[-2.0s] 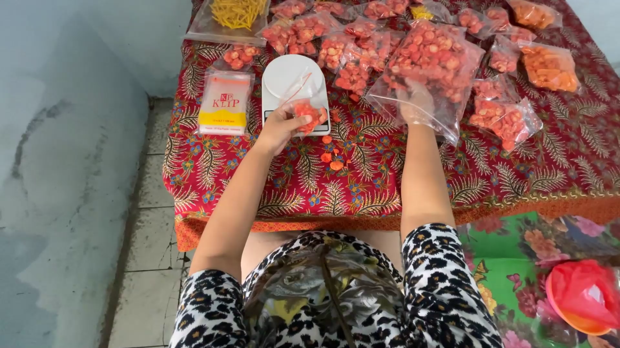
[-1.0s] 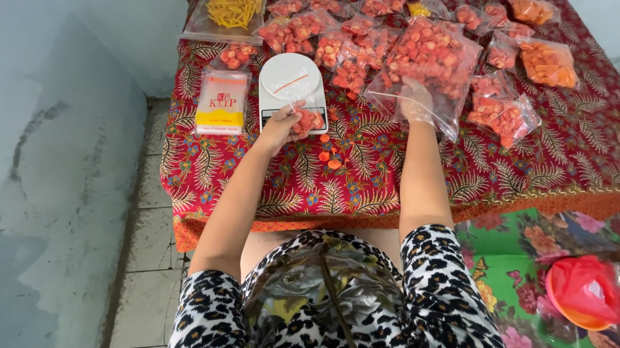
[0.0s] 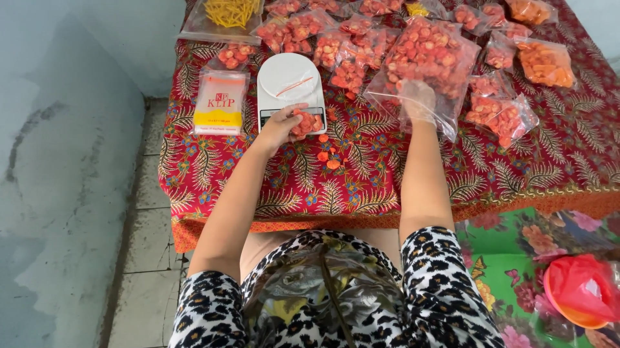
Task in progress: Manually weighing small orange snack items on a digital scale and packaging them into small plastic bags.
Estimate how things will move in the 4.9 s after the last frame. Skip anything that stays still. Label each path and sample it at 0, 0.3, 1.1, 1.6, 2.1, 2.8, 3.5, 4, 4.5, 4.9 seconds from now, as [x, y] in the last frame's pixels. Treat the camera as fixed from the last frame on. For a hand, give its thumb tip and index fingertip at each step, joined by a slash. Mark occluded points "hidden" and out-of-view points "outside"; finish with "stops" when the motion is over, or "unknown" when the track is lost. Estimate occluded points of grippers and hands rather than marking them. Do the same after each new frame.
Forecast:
small clear zip bag of orange snacks: [302, 110] [305, 114] [313, 134] [315, 137] [317, 140] [318, 141] [319, 122] [293, 85] [296, 87] [297, 92]
orange snack pieces: hidden hidden [344, 119] [330, 122] [321, 117] hidden hidden hidden hidden hidden
left hand: [301, 117]/[306, 106] [305, 119]/[311, 106] [319, 145]/[330, 128] [319, 159]/[336, 116] [317, 164]/[332, 127] [317, 166]/[333, 133] [320, 137]/[325, 117] [304, 108]/[298, 92] [302, 108]/[302, 100] [307, 110]/[304, 96]
right hand: [403, 81]/[404, 84] [404, 82]/[404, 88] [344, 114]/[339, 115] [330, 116]/[325, 118] [323, 112]/[319, 112] [319, 130]/[321, 128] [336, 103]/[339, 100] [403, 134]/[409, 121] [395, 102]/[405, 85] [390, 93]/[395, 92]

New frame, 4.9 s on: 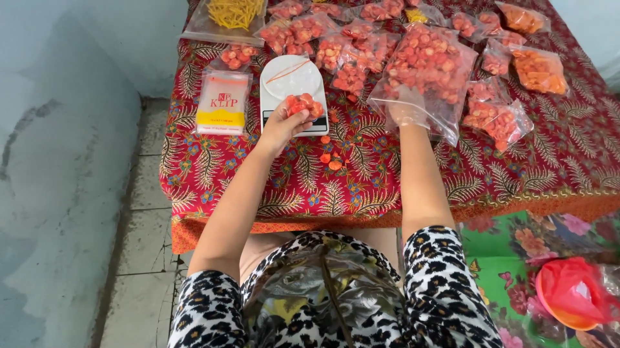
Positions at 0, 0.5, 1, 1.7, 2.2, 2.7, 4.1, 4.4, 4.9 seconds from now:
small clear zip bag of orange snacks: [297, 94] [302, 98] [309, 104] [309, 106] [315, 113] [318, 119] [317, 115] [321, 113] [306, 99]
orange snack pieces: hidden hidden hidden hidden [389, 109] [353, 110] [334, 103] hidden hidden
left hand: [308, 111]/[305, 98] [308, 112]/[306, 102] [311, 120]/[310, 109] [311, 121]/[311, 109] [315, 125]/[314, 111] [314, 129]/[315, 115] [317, 127]/[316, 114] [324, 131]/[320, 121] [309, 113]/[303, 98]
right hand: [388, 97]/[393, 95] [380, 96]/[383, 89] [376, 96]/[380, 89] [379, 97]/[379, 94] [387, 113]/[391, 108] [351, 112]/[351, 104] [335, 109]/[335, 102] [343, 102]/[339, 96] [374, 121]/[372, 120]

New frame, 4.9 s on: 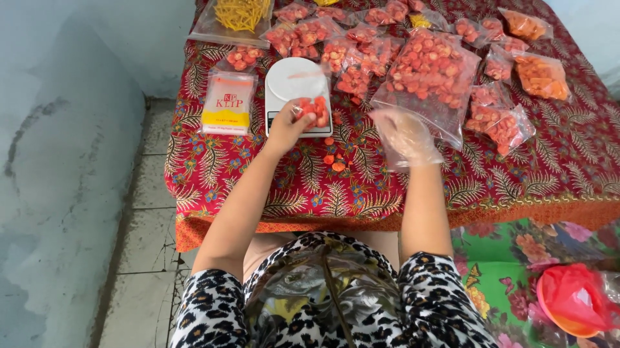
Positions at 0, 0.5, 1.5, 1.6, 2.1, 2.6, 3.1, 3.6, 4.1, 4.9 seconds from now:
small clear zip bag of orange snacks: [311, 102] [312, 103] [308, 105] [305, 105] [306, 102] [308, 104] [297, 104] stops
left hand: [313, 115]/[308, 101] [318, 118]/[310, 114] [314, 117]/[306, 113] [314, 117]/[303, 115] [303, 107]/[306, 102] [308, 115]/[308, 110] [307, 115]/[303, 103] [305, 115]/[297, 99] [309, 115]/[303, 103] [296, 103]/[296, 92]
right hand: [378, 125]/[375, 124] [395, 114]/[409, 94] [383, 94]/[386, 87] [382, 95]/[386, 91] [390, 96]/[398, 83] [387, 96]/[391, 93] [387, 94]/[391, 89] [410, 97]/[404, 95] [391, 105]/[393, 109] [394, 107]/[393, 110]

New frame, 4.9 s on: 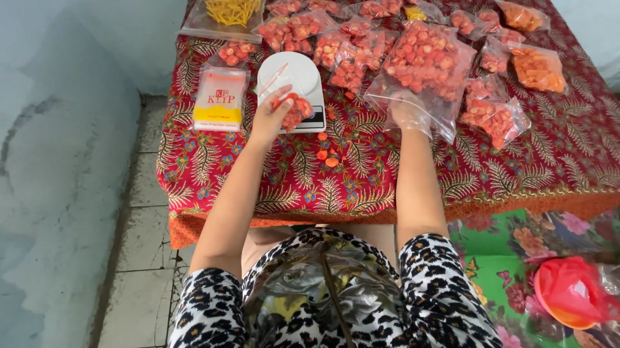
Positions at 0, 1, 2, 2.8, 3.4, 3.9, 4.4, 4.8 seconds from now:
small clear zip bag of orange snacks: [288, 101] [277, 107] [278, 103] [307, 121] [308, 135] [311, 141] stops
orange snack pieces: hidden hidden hidden [410, 121] [346, 119] [316, 113] [302, 114] [304, 115]
left hand: [290, 99]/[290, 87] [276, 104]/[279, 98] [286, 111]/[278, 97] [307, 133]/[310, 118] [324, 153]/[320, 121] [324, 169]/[325, 125] [326, 167]/[326, 127] [323, 166]/[323, 130]
right hand: [390, 102]/[390, 105] [402, 108]/[406, 113] [387, 99]/[392, 104] [403, 109]/[407, 107] [343, 110]/[342, 107] [313, 114]/[318, 107] [300, 122]/[303, 113] [302, 121]/[303, 113]

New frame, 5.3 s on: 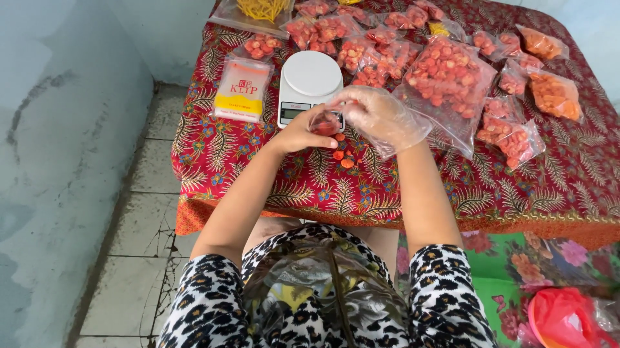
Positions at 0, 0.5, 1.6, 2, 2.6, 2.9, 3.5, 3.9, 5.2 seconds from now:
small clear zip bag of orange snacks: [326, 123] [326, 123] [313, 123] [322, 100] [321, 96] [319, 102] [330, 114] [323, 103] [316, 97]
left hand: [337, 149]/[341, 112] [337, 148]/[341, 109] [306, 94]/[311, 86] [323, 108]/[320, 97] [325, 116]/[316, 96] [326, 112]/[323, 104] [330, 125]/[329, 113] [323, 116]/[320, 107] [316, 110]/[311, 103]
right hand: [340, 108]/[328, 105] [346, 101]/[337, 74] [322, 139]/[322, 122] [322, 119]/[328, 118] [333, 109]/[336, 101] [328, 117]/[333, 105] [355, 97]/[356, 93] [364, 101]/[364, 105] [419, 101]/[427, 99]

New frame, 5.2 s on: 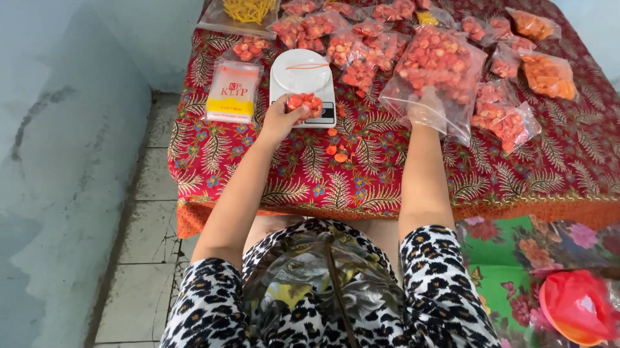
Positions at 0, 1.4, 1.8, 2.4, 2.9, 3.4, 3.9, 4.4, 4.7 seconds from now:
small clear zip bag of orange snacks: [306, 95] [308, 97] [308, 97] [309, 98] [310, 99] [310, 99] [319, 107] stops
orange snack pieces: hidden hidden hidden hidden hidden hidden [402, 115] [361, 97] [344, 95]
left hand: [307, 108]/[302, 101] [307, 110]/[303, 102] [307, 110]/[303, 102] [308, 111]/[303, 103] [307, 112]/[303, 104] [309, 111]/[305, 103] [315, 117]/[312, 106] [318, 120]/[317, 107] [319, 120]/[318, 107]
right hand: [413, 92]/[421, 89] [393, 98]/[399, 92] [394, 98]/[398, 92] [393, 94]/[399, 96] [419, 86]/[422, 79] [406, 100]/[411, 86] [402, 118]/[402, 106] [364, 99]/[364, 91] [350, 96]/[351, 90]

